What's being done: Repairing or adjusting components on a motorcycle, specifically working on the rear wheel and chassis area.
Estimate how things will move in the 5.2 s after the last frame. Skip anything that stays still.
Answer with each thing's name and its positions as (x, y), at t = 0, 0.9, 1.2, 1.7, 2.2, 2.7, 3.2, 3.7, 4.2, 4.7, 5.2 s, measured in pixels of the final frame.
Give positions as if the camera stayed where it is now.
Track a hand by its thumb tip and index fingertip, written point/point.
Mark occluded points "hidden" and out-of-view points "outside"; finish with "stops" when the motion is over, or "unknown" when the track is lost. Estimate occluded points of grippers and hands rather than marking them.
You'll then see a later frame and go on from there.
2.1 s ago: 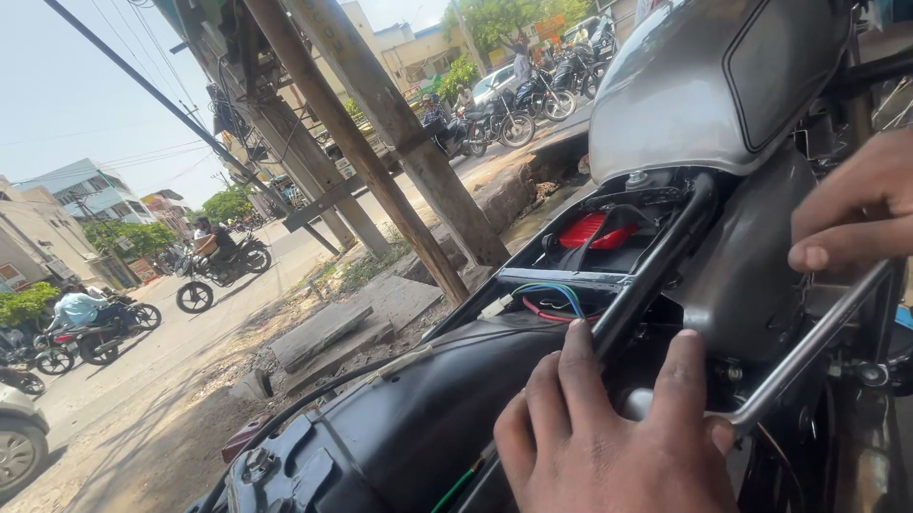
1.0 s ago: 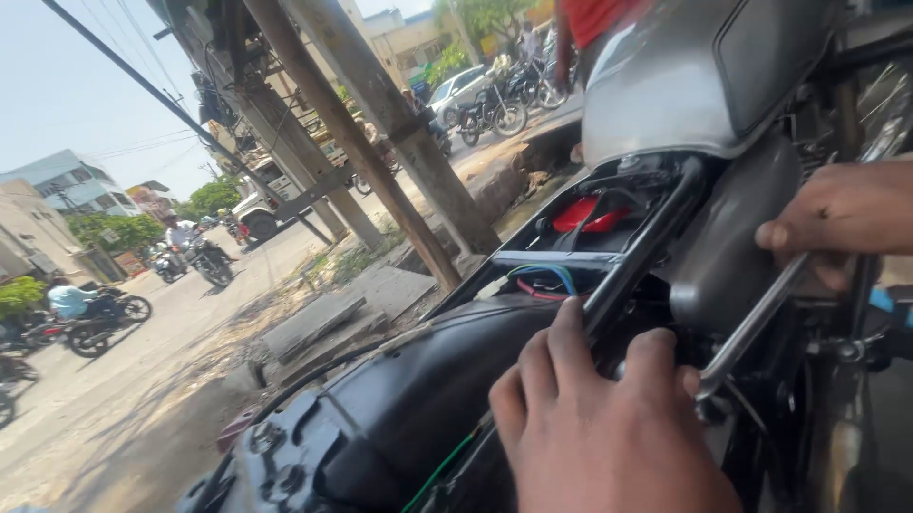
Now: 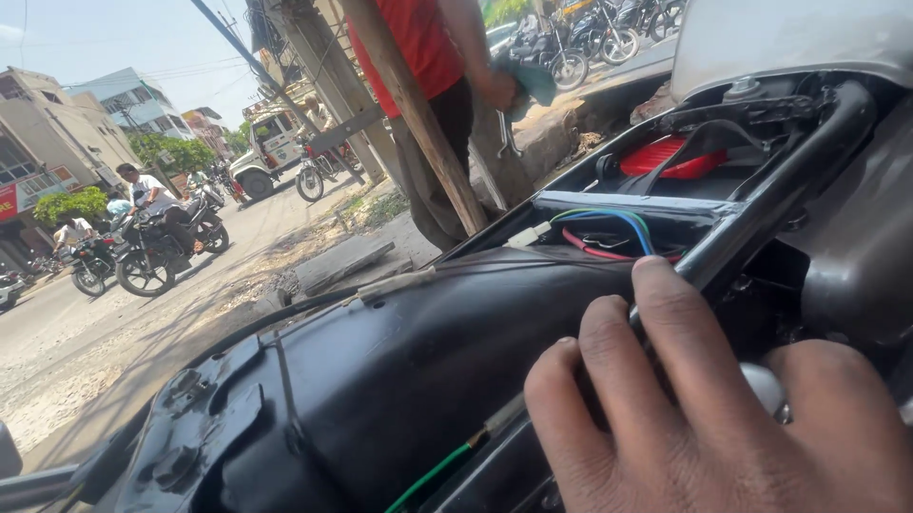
L-shaped steel socket wrench: (763, 389) hidden hidden hidden hidden hidden outside hidden hidden hidden hidden
left hand: (822, 324)/(754, 371) (689, 306)/(669, 328) (787, 314)/(763, 340) outside outside outside outside outside outside outside outside

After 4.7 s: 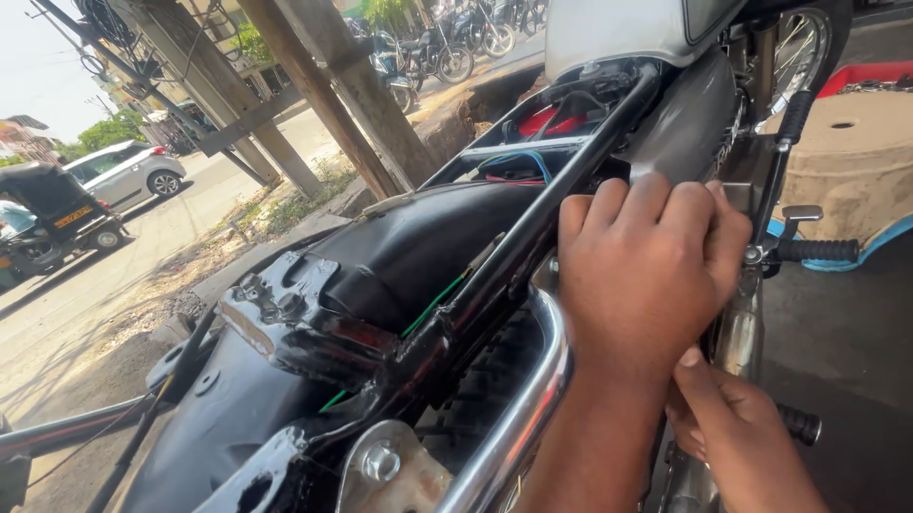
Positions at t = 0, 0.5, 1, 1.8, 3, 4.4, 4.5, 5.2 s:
L-shaped steel socket wrench: hidden hidden hidden (682, 275) (675, 336) (679, 350) (693, 335) (668, 315)
left hand: (712, 183)/(689, 227) (709, 190)/(685, 226) (709, 188)/(688, 218) (665, 266)/(617, 206) (667, 211)/(602, 214) (671, 203)/(622, 210) (695, 207)/(623, 207) (635, 205)/(600, 211)
right hand: (688, 347)/(669, 401) (724, 269)/(717, 302) (686, 296)/(680, 332) (692, 307)/(684, 331) (689, 341)/(668, 413) (683, 370)/(660, 440) (703, 368)/(679, 434) (670, 325)/(666, 381)

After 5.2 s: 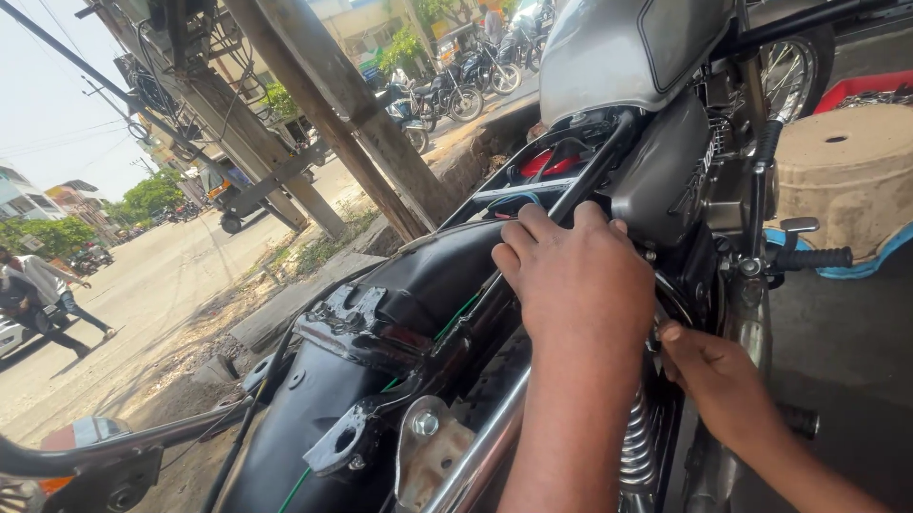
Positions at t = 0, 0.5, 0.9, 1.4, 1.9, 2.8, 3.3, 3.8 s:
L-shaped steel socket wrench: (660, 318) (666, 311) (667, 334) (665, 311) (662, 290) (655, 282) (645, 297) (673, 310)
left hand: (614, 227)/(588, 233) (616, 232)/(602, 223) (635, 224)/(598, 216) (616, 250)/(590, 233) (611, 232)/(585, 216) (613, 217)/(583, 210) (607, 213)/(574, 207) (641, 233)/(579, 213)
right hand: (671, 330)/(673, 382) (669, 324)/(674, 377) (680, 336)/(686, 404) (674, 301)/(686, 341) (676, 308)/(693, 361) (670, 302)/(693, 357) (656, 317)/(665, 375) (708, 343)/(708, 397)

